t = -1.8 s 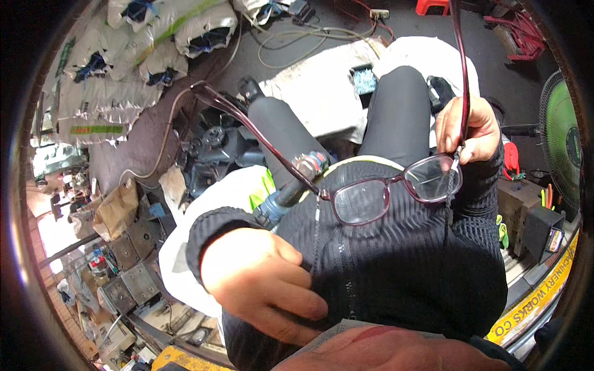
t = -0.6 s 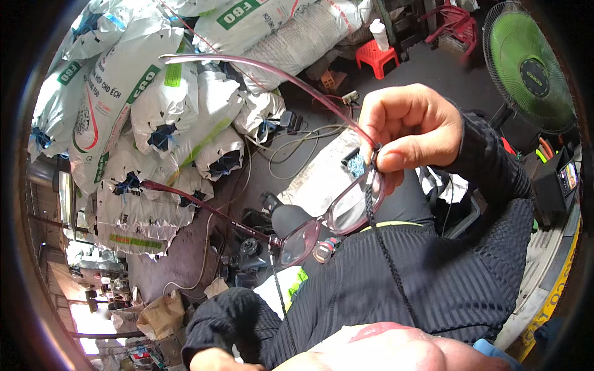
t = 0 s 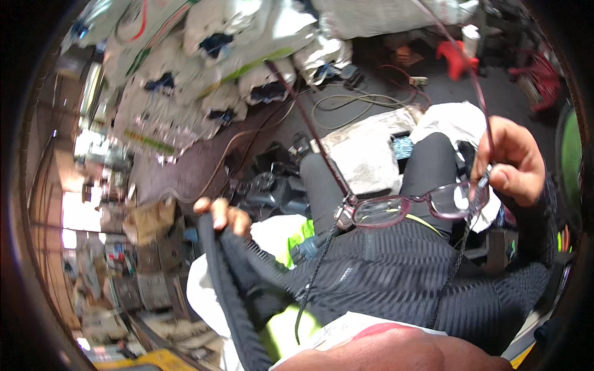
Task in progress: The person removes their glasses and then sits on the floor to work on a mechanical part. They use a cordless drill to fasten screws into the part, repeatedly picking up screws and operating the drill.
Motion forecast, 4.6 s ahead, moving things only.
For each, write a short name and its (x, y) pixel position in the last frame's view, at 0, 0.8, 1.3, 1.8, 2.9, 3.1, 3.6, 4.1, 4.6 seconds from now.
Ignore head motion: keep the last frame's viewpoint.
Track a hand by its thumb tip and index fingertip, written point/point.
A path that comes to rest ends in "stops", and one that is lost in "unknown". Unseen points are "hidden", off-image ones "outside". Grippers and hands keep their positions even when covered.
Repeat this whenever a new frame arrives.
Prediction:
maroon-framed eyeglasses: (418, 199) (392, 277) (378, 262) (356, 267) (326, 276) (330, 270) (330, 267) (332, 265) (325, 262)
left hand: (196, 230)/(201, 212) (324, 261)/(327, 234) (309, 284)/(335, 282) (303, 291)/(308, 287) (282, 301)/(286, 302) (283, 308)/(286, 310) (280, 311)/(286, 311) (288, 303)/(296, 305) (290, 289)/(294, 286)
right hand: (495, 177)/(488, 158) (431, 225)/(428, 210) (414, 202)/(409, 201) (397, 200)/(392, 196) (380, 210)/(371, 199) (378, 208)/(371, 197) (375, 204)/(368, 191) (371, 199)/(366, 188) (369, 202)/(366, 193)

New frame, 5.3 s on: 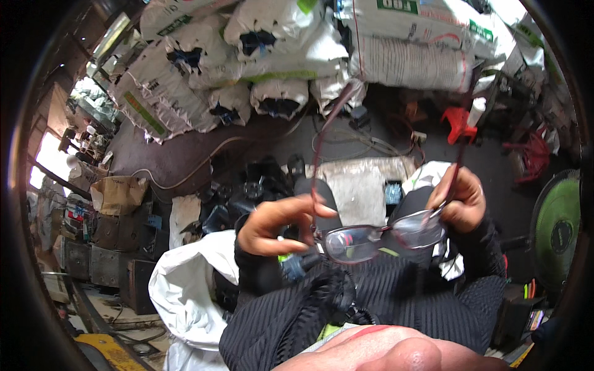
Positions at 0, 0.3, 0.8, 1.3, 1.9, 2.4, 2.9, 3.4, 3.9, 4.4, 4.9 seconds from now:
maroon-framed eyeglasses: (384, 232) (377, 239) (421, 278) (441, 314) (493, 301) hidden hidden hidden hidden hidden hidden
black square plastic horn: hidden hidden hidden hidden hidden (216, 275) (215, 314) (187, 266) (355, 176) (350, 194) (349, 195)
left hand: (306, 251)/(329, 212) (316, 238)/(324, 218) (351, 325)/(359, 308) outside (252, 350)/(263, 334) (237, 276)/(227, 270) (229, 315)/(222, 316) (150, 289)/(145, 272) (359, 195)/(362, 180) (344, 209)/(343, 200) (336, 202)/(336, 194)
right hand: (446, 208)/(445, 192) (436, 229)/(440, 214) (475, 270)/(484, 252) (498, 298)/(495, 284) (505, 278)/(494, 267) (390, 166)/(372, 163) (419, 160)/(411, 155) (467, 173)/(461, 167) (450, 293)/(449, 292) (429, 285)/(433, 286) (434, 285)/(438, 286)

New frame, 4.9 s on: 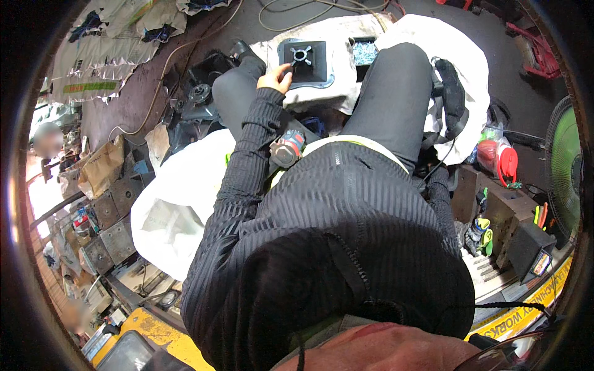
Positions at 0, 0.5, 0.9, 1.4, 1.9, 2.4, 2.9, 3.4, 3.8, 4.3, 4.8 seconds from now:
round black flange with holes: hidden (450, 196) (386, 55) (315, 62) (310, 66) stops
left hand: (291, 75)/(289, 65) (287, 70)/(280, 59) (312, 69)/(311, 52) (307, 64)/(299, 59) (299, 71)/(294, 63) (235, 87)/(237, 77) (231, 86)/(232, 76) stops
right hand: (435, 167)/(440, 169) (466, 187)/(468, 184) (406, 65)/(406, 56) (328, 77)/(324, 69) (341, 63)/(343, 55) (363, 63)/(364, 64) (370, 61)/(375, 61) (369, 60)/(373, 59) (366, 59)/(372, 57) (366, 63)/(371, 57) (362, 60)/(367, 57)

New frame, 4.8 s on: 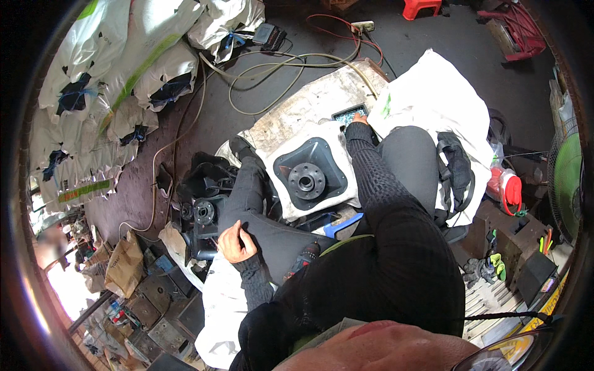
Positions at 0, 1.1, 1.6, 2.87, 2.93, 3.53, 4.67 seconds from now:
round black flange with holes: (306, 181) (306, 181) (306, 181) (306, 181) (306, 181) (306, 181) (297, 170)
handful of small silver screws: hidden (344, 126) (346, 119) (351, 229) (353, 229) hidden hidden
left hand: (239, 231)/(238, 223) (241, 229)/(240, 222) (242, 228)/(240, 222) (332, 248)/(333, 243) (336, 247)/(336, 242) (288, 201)/(285, 197) (282, 170)/(284, 167)
right hand: (352, 125)/(355, 118) (351, 119)/(349, 118) (357, 107)/(353, 112) (343, 214)/(338, 225) (345, 217)/(331, 222) (341, 174)/(329, 174) (309, 168)/(313, 167)

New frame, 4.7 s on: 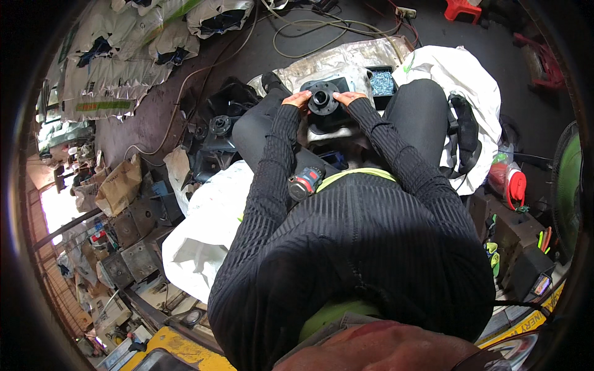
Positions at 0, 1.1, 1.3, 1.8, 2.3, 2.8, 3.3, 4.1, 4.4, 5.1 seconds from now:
blue and red cordless drill: (304, 183) (304, 183) (304, 183) (304, 183) (305, 184) (277, 104) (284, 104) (285, 104) (285, 103) (297, 86)
left hand: (310, 93)/(311, 93) (314, 95)/(317, 94) (312, 94)/(313, 94) (309, 94)/(307, 92) (304, 192)/(296, 176) (288, 121)/(278, 110) (297, 120)/(289, 111) (295, 120)/(284, 106) (296, 120)/(286, 107) (297, 107)/(294, 92)
right hand: (334, 94)/(338, 98) (339, 102)/(345, 108) (337, 99)/(345, 103) (337, 101)/(346, 105) (338, 102)/(346, 106) (337, 102)/(345, 106) (338, 103)/(346, 107) stops

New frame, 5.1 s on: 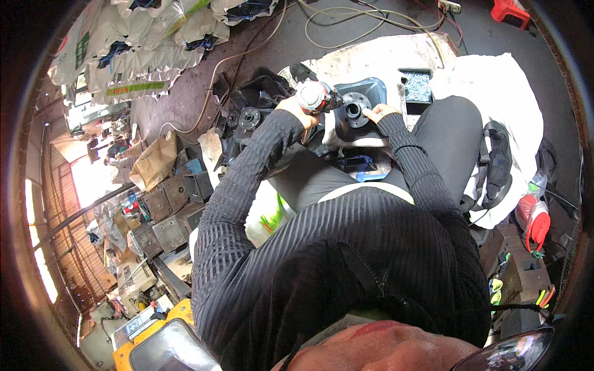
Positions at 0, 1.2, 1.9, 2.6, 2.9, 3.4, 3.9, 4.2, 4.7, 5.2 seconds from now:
blue and red cordless drill: (316, 98) (318, 170) (315, 175) (316, 173) (315, 175) (325, 181) (317, 166) (305, 136) (318, 121) (317, 128)
handful of small silver screws: hidden (392, 147) (372, 155) (368, 166) (372, 154) (372, 156) (373, 154) hidden hidden hidden
left hand: (318, 120)/(316, 100) (314, 189)/(312, 188) (318, 199)/(315, 177) (318, 197)/(313, 174) (318, 197)/(313, 170) (320, 188)/(322, 173) (315, 180)/(316, 162) (309, 159)/(303, 137) (317, 143)/(315, 124) (316, 146)/(314, 129)
right hand: (364, 112)/(374, 116) (392, 131)/(379, 130) (373, 140)/(357, 139) (363, 154)/(354, 147) (369, 144)/(364, 138) (367, 141)/(362, 142) (369, 140)/(361, 139) (385, 123)/(380, 120) (369, 107)/(373, 111) (367, 111)/(372, 115)

